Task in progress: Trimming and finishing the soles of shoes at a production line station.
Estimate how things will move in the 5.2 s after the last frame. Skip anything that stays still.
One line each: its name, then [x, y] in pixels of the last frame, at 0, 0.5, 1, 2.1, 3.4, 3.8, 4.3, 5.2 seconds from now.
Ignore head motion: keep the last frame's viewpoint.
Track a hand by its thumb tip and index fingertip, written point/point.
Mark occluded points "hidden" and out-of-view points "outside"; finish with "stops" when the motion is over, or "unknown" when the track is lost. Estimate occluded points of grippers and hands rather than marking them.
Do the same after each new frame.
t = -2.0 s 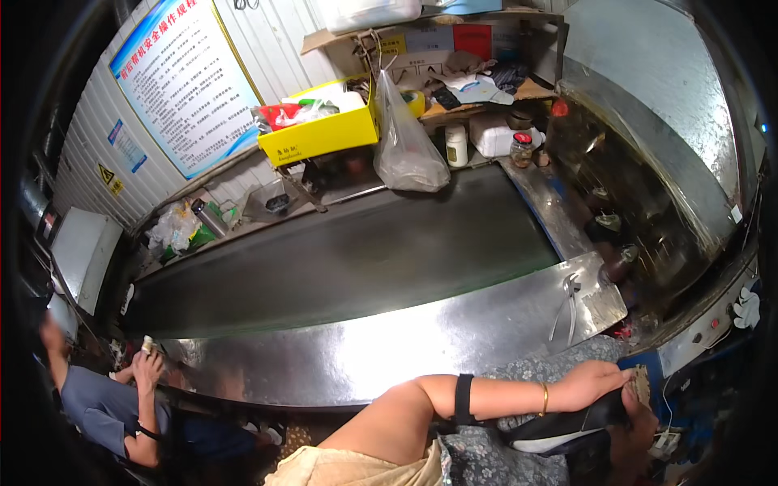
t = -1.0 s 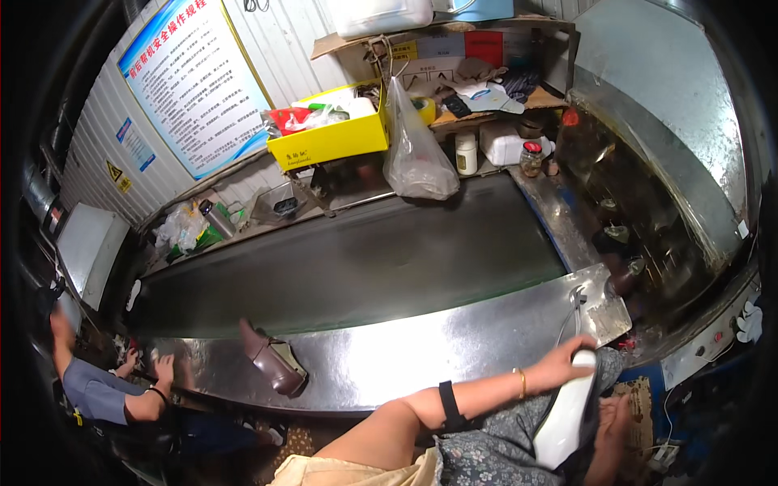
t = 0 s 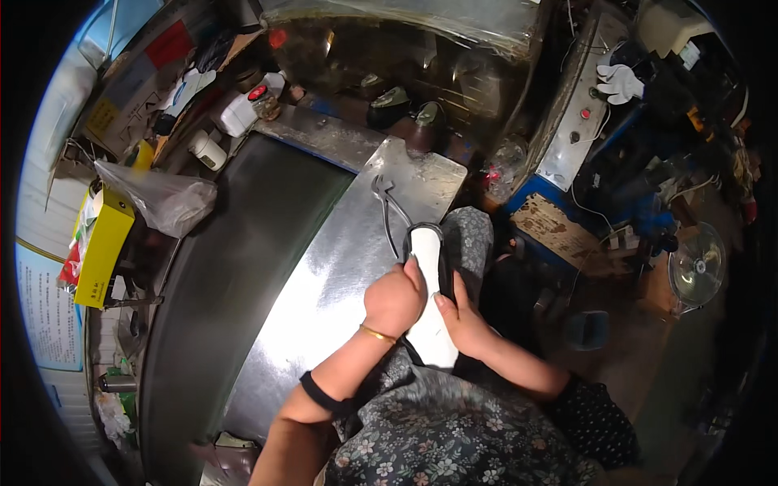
black loafer with white insole: [428, 298] [437, 278] [460, 364] [478, 362] [478, 370] [477, 370] [474, 363] [481, 333]
metal lasting pliers: [389, 209] [389, 209] [389, 209] [537, 350] [535, 366] [541, 349] [532, 340] [364, 246]
left hand: [410, 254]/[404, 271] [420, 286]/[401, 297] [466, 360]/[473, 329] [501, 363]/[503, 318] [530, 346]/[517, 349] [513, 371]/[501, 335] [511, 362]/[504, 333] [436, 351]/[436, 307]
right hand: [438, 296]/[453, 272] [446, 281]/[459, 265] [424, 258]/[421, 238] [542, 374]/[545, 374] [534, 383]/[543, 377] [540, 364]/[544, 376] [530, 357]/[538, 368] [508, 298]/[506, 314]

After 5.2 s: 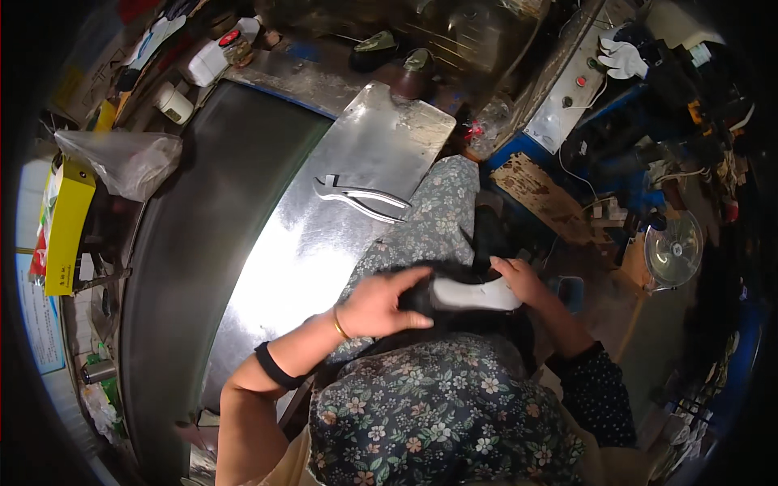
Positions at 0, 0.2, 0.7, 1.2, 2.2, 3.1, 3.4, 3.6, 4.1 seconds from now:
black loafer with white insole: [468, 295] [441, 254] [436, 260] [421, 258] [401, 260] [326, 292] [325, 292] [344, 288] [744, 150]
left hand: [424, 315]/[424, 267] [394, 188]/[388, 203] [398, 252]/[392, 217] [389, 234]/[402, 222] [345, 240]/[390, 227] [303, 245]/[316, 236] [301, 251]/[312, 237] [327, 239]/[335, 223] [399, 267]/[406, 261]
right hand: [495, 259]/[491, 275] [475, 289]/[456, 250] [477, 268]/[435, 273] [462, 315]/[440, 249] [414, 333]/[417, 245] [393, 319]/[373, 264] [400, 305]/[381, 262] [432, 282]/[406, 240] [674, 176]/[695, 155]

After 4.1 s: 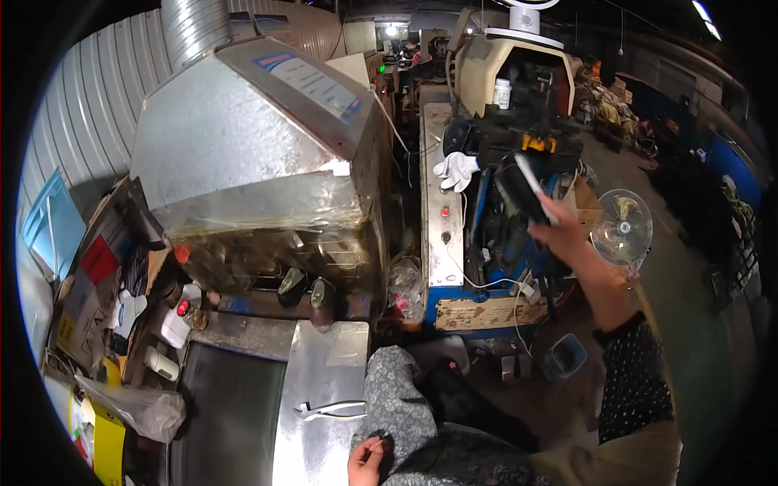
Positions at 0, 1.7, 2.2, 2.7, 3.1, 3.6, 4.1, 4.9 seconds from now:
brown loafer with white insole: hidden hidden outside [346, 446] [412, 469] [399, 440] [399, 435] [410, 430]

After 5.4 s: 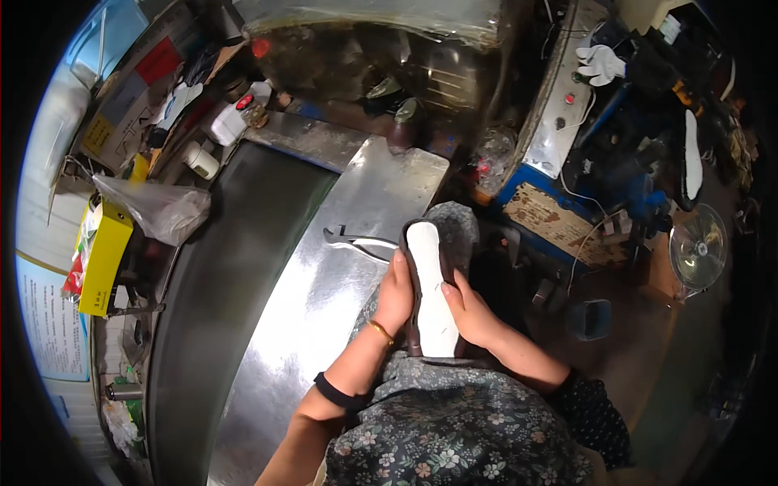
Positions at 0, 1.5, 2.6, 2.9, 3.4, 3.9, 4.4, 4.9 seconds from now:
black loafer with white insole: [689, 156] [689, 156] [655, 139] [346, 271] [394, 323] [366, 153] [327, 92] [327, 92]
brown loafer with white insole: [430, 289] [428, 282] [304, 266] [304, 266] [304, 266] [307, 268] [319, 268] [610, 135]
left hand: [394, 257]/[399, 254] [440, 296]/[413, 252] [356, 329]/[345, 309] [310, 243]/[344, 227] [396, 286]/[404, 274] [310, 300]/[290, 290] [320, 261]/[303, 255] [365, 317]/[357, 289]
right hand: [442, 288]/[446, 270] [463, 211]/[427, 227] [656, 183]/[671, 154] [404, 332]/[403, 260] [436, 282]/[407, 261] [406, 146]/[404, 134] [353, 282]/[352, 255] [614, 202]/[632, 147]

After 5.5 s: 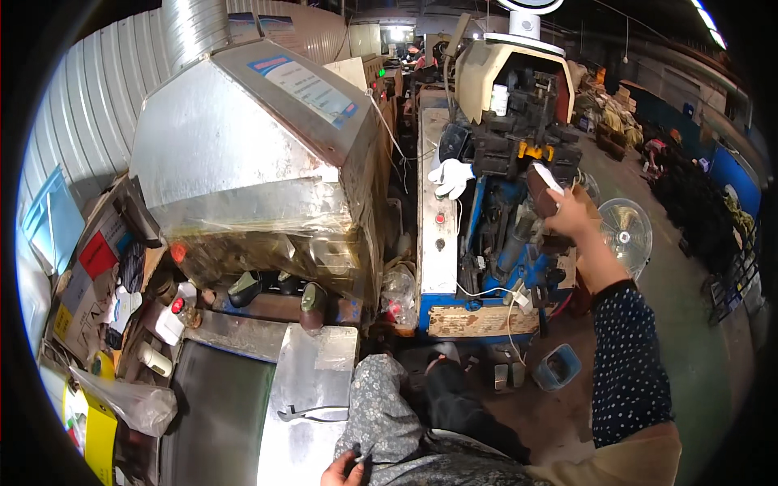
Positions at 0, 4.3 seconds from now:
brown loafer with white insole: [545, 192] [495, 226]
left hand: [359, 465]/[354, 451] [316, 476]/[304, 468]
right hand: [548, 226]/[549, 191] [523, 248]/[526, 208]

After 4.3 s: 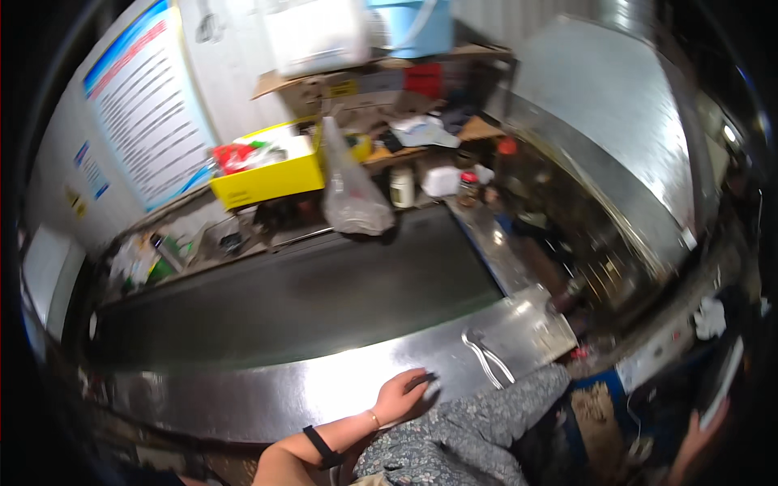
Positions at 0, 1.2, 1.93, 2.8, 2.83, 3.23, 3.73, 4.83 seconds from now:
brown loafer with white insole: [717, 380] [548, 423] [566, 290] stops
left hand: [428, 389]/[426, 374] [452, 366]/[454, 346] [417, 382]/[415, 360] [428, 381]/[425, 353] stops
right hand: [692, 413]/[719, 391] [576, 455]/[579, 443] [532, 314]/[547, 297] [514, 339]/[522, 319] stops

